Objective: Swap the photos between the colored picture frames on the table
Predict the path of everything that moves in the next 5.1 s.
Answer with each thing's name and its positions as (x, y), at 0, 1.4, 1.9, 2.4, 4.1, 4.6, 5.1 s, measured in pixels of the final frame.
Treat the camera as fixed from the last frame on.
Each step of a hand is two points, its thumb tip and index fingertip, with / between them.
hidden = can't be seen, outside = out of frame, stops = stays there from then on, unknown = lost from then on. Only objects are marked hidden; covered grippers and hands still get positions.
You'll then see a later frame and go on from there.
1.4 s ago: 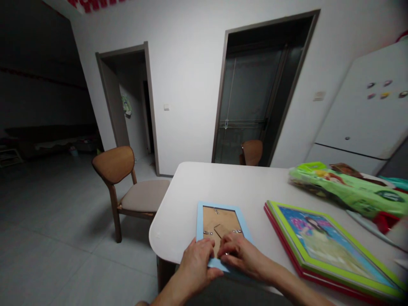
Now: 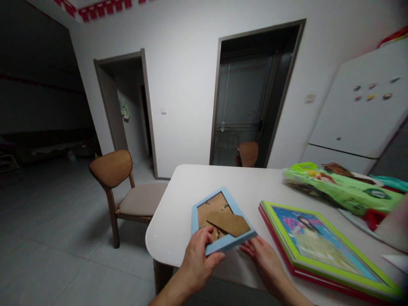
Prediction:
light blue picture frame: (220, 221) (320, 235) (228, 196) (215, 192) (237, 202) (255, 263) (228, 249)
lime green picture frame: (316, 240) (320, 245) (228, 203) (216, 198) (214, 190) stops
red picture frame: (312, 250) (320, 253) (229, 209) (217, 203) hidden (214, 197) (214, 197)
brown backing board of the blue frame: (220, 220) hidden hidden hidden hidden (252, 265) (227, 250)
pink portrait photo with cream backing paper: hidden (319, 232) (227, 195) (215, 191) (229, 199) hidden hidden
left hand: (223, 258)/(217, 249) (298, 250)/(280, 232) (215, 200)/(212, 200) unknown
right hand: (244, 232)/(237, 226) (360, 247)/(345, 247) (243, 204)/(238, 204) (233, 193)/(236, 191) (221, 218)/(223, 205) (280, 242)/(261, 229) (248, 238)/(243, 228)

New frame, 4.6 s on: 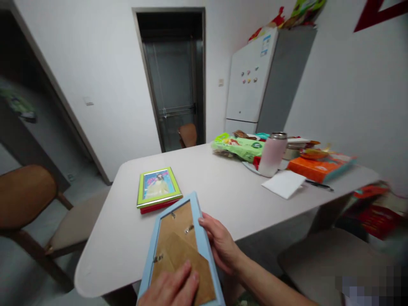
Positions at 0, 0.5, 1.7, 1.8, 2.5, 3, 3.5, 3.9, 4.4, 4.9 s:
light blue picture frame: (180, 252) (172, 238) (164, 233) (164, 233) (163, 236) (165, 235) (166, 237) (164, 234) (170, 239) (177, 230)
brown backing board of the blue frame: (180, 253) (171, 239) (162, 233) (162, 233) (159, 237) (162, 235) (166, 235) (164, 234) (139, 236) (119, 254)
right hand: (199, 217)/(187, 211) (187, 218)/(184, 210) (148, 237)/(149, 239) (149, 236)/(150, 237) (164, 246)/(159, 243) (164, 236)/(162, 234) (161, 211)/(159, 207) (172, 237)/(169, 227) (156, 230)/(155, 218) (191, 217)/(191, 204)

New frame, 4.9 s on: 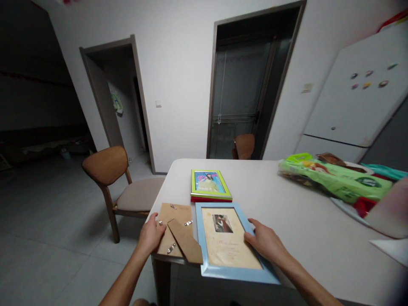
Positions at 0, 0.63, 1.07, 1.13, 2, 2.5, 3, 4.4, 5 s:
light blue picture frame: (228, 237) (236, 236) (234, 239) (235, 241) (230, 238) stops
pink portrait photo with cream backing paper: (228, 236) (219, 215) (193, 236) (194, 238) (210, 221) (237, 228) (234, 236) (228, 235) (229, 237)
left hand: (163, 224)/(160, 214) (222, 241)/(225, 216) (174, 238)/(169, 230) (175, 240)/(169, 231) (197, 237)/(201, 229) (211, 247)/(213, 243) (231, 277)/(225, 249) (228, 288)/(226, 264) (162, 259)/(165, 236)
right hand: (248, 232)/(247, 219) (245, 223)/(249, 208) (254, 230)/(255, 220) (254, 231)/(256, 221) (228, 224)/(224, 218) (248, 219)/(238, 215) (239, 220)/(235, 216) (231, 226)/(233, 219) (182, 257)/(178, 234)

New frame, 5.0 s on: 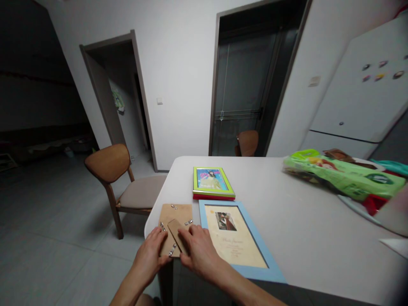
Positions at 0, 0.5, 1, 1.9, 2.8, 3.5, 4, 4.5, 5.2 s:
light blue picture frame: (232, 236) (232, 236) (231, 231) (230, 231) (227, 232) (230, 239) (234, 240) (271, 221) (306, 228)
brown backing board of the blue frame: (176, 229) (228, 231) (229, 230) (229, 232) (227, 232) (230, 238) (233, 238) (264, 221) hidden
pink portrait photo with cream backing paper: (232, 235) hidden hidden hidden hidden hidden hidden hidden (305, 227)
left hand: (165, 256)/(167, 233) (225, 265)/(222, 241) (230, 268)/(222, 244) (232, 281)/(223, 249) (228, 281)/(222, 252) (230, 292)/(223, 257) (240, 290)/(236, 258) (278, 257)/(264, 241) (292, 262)/(289, 239)
right hand: (184, 254)/(180, 232) (250, 256)/(239, 240) (247, 256)/(239, 241) (245, 231)/(239, 225) (219, 231)/(211, 228) (220, 208)/(220, 211) (231, 206)/(231, 209) (260, 226)/(249, 221) (321, 219)/(316, 215)

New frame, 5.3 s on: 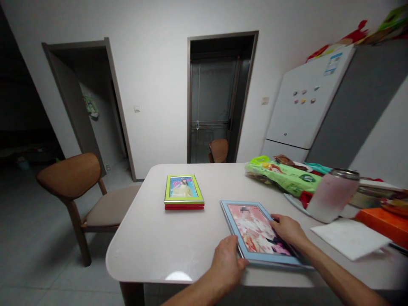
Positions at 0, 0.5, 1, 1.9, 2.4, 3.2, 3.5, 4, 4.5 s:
lime green picture frame: (184, 189) (182, 188) (182, 219) (189, 253) (190, 252) (188, 249) (188, 251) stops
blue photo of a woman in a yellow dress with cream backing paper: (183, 188) (182, 188) (185, 219) hidden hidden hidden hidden hidden hidden
left hand: (244, 263)/(240, 238) (180, 216)/(177, 215) (175, 231)/(175, 221) (218, 288)/(221, 272) (174, 257)/(172, 235) (165, 256)/(168, 234) (165, 260)/(167, 235) stops
right hand: (270, 218)/(267, 215) (185, 206)/(182, 198) (188, 217)/(189, 200) (207, 241)/(206, 225) (206, 240)/(201, 235) (170, 243)/(169, 248) (176, 238)/(173, 241) (184, 220)/(183, 223) (186, 236)/(185, 224)

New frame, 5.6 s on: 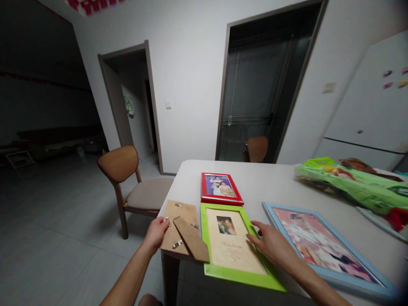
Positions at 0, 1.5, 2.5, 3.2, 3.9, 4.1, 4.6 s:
lime green picture frame: (233, 242) (244, 244) (242, 242) stops
blue photo of a woman in a yellow dress with cream backing paper: (233, 241) (204, 232) (206, 232) (243, 235) (243, 239) stops
left hand: (173, 220)/(173, 224) (183, 239)/(183, 224) (211, 261)/(210, 234) (223, 234)/(215, 218) (230, 268)/(226, 241) (231, 263)/(228, 241) (190, 257)/(188, 231)
right hand: (250, 232)/(251, 221) (261, 232)/(261, 222) (219, 224)/(214, 222) (253, 225)/(244, 217) (247, 222)/(248, 222) (244, 223)/(250, 222) (210, 236)/(208, 227)

